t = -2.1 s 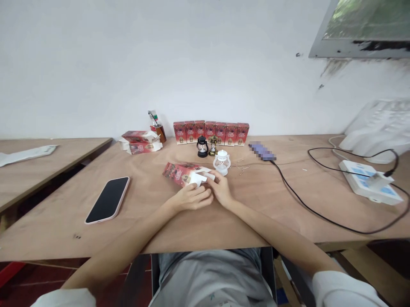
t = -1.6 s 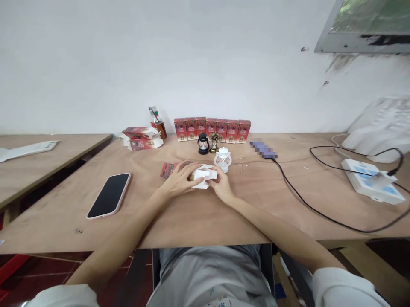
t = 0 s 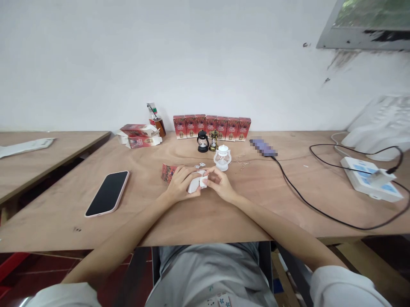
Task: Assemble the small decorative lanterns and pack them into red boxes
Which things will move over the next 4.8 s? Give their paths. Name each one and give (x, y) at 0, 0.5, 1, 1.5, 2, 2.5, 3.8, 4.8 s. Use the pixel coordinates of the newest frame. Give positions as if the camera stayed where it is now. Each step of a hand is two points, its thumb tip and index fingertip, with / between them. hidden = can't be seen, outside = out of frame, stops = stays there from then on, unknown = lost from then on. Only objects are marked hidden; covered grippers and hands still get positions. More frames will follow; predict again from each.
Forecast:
red lantern box: (183, 177) (184, 177) (194, 168) (194, 174) (201, 175) (203, 177) stops
small white lantern: (222, 158) (222, 158) (222, 158) (222, 158) (221, 159) (206, 149) (204, 163) hidden
left hand: (200, 185)/(202, 176) (202, 187)/(203, 178) (196, 191)/(195, 170) (192, 172)/(180, 155) (202, 182)/(189, 158) (207, 183)/(192, 161) (208, 184)/(190, 155) (205, 183)/(200, 159)
right hand: (204, 181)/(207, 177) (200, 183)/(206, 175) (199, 190)/(198, 173) (209, 175)/(204, 166) (220, 161)/(233, 145) (218, 146)/(210, 143) (204, 168)/(207, 154) (204, 167)/(195, 156)

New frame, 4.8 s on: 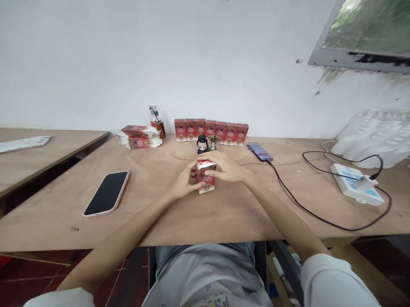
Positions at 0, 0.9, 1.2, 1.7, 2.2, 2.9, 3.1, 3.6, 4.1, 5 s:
red lantern box: (206, 177) (161, 150) (164, 144) (171, 134) stops
small black lantern: (202, 145) (202, 145) (202, 145) (202, 145) (202, 145) (208, 144) (203, 145) (190, 146) (198, 159) (207, 166)
left hand: (205, 185)/(200, 161) (166, 156)/(146, 146) (168, 151)/(156, 142) (166, 146)/(165, 146) (186, 165)/(186, 164) (208, 143)/(211, 144) (202, 145)/(206, 147) (181, 149)/(182, 147) (188, 164)/(186, 163) (194, 172)/(197, 166)
right hand: (206, 169)/(197, 158) (221, 169)/(216, 157) (221, 177)/(212, 167) (227, 173)/(224, 162) (227, 172)/(225, 164) (225, 173)/(221, 168) (223, 174)/(218, 169) (206, 178)/(202, 171) (208, 177)/(209, 178) (216, 173)/(210, 172)

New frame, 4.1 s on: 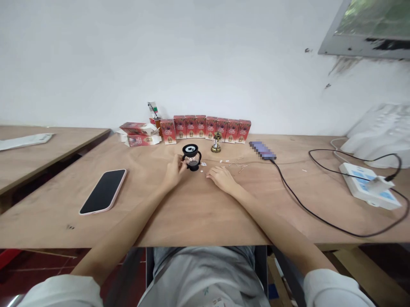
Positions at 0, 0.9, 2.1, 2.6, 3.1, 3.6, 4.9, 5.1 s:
small black lantern: (192, 158) (202, 166) (206, 168) (200, 171) (197, 169) (201, 172) (197, 167) (199, 169)
left hand: (187, 162)/(185, 161) (193, 170)/(196, 164) (196, 171)/(197, 167) (203, 174)/(200, 162) (200, 173)/(196, 162) (201, 175)/(202, 164) (199, 172)/(195, 161) (201, 174)/(198, 162)
right hand: (208, 176)/(209, 177) (214, 172)/(208, 171) (204, 179)/(213, 157) (208, 178)/(207, 161) (212, 176)/(212, 177) (212, 172)/(210, 171) (215, 175)/(216, 175) (215, 172)/(215, 173)

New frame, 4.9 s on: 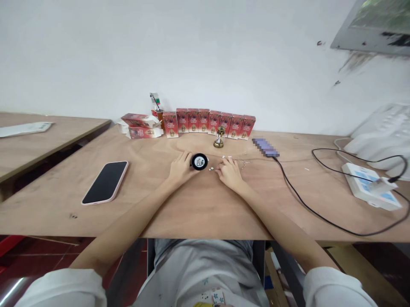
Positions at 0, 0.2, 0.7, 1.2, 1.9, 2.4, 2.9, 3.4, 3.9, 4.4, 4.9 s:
small black lantern: (199, 162) (201, 164) (204, 167) (204, 168) (203, 168) (204, 170) (188, 153) (197, 159) (200, 163) stops
silver button battery: (217, 170) (217, 168) (209, 168) (207, 170) hidden hidden hidden hidden hidden hidden hidden
white battery cover: hidden hidden hidden hidden hidden hidden (206, 159) (211, 160) (217, 157) (211, 163) (210, 166)
left hand: (201, 167)/(197, 156) (203, 169)/(200, 157) (207, 172)/(204, 159) (205, 172)/(205, 159) (203, 169)/(205, 159) (203, 170)/(207, 160) (195, 158)/(186, 149) (199, 166)/(193, 155) (203, 169)/(199, 156) stops
right hand: (217, 170)/(217, 170) (217, 168)/(217, 168) (211, 169)/(210, 168) (209, 170)/(208, 171) (206, 172)/(210, 165) (208, 176)/(208, 168) (210, 168)/(206, 157) (214, 164)/(209, 164) (218, 157)/(216, 153) (212, 160)/(210, 159) (210, 163)/(211, 162)

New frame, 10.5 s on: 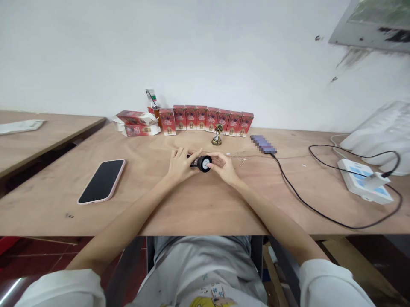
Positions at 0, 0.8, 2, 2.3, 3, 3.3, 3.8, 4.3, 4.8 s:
small black lantern: (201, 162) (201, 157) (192, 149) (189, 147) (194, 149) (197, 152) (199, 156) stops
white battery cover: (206, 163) hidden hidden hidden hidden (208, 149) (210, 153) (211, 156) (211, 158)
left hand: (201, 166)/(200, 147) (202, 164)/(196, 153) (197, 156)/(183, 144) (192, 152)/(182, 143) (197, 157)/(184, 153) (200, 162)/(185, 157) (201, 163)/(188, 161) (199, 162)/(187, 162) (195, 161)/(187, 162)
right hand: (207, 164)/(207, 156) (213, 159)/(213, 159) (224, 152)/(223, 154) (227, 159)/(225, 157) (224, 164)/(225, 164) (220, 161)/(222, 162) (212, 158)/(214, 161) stops

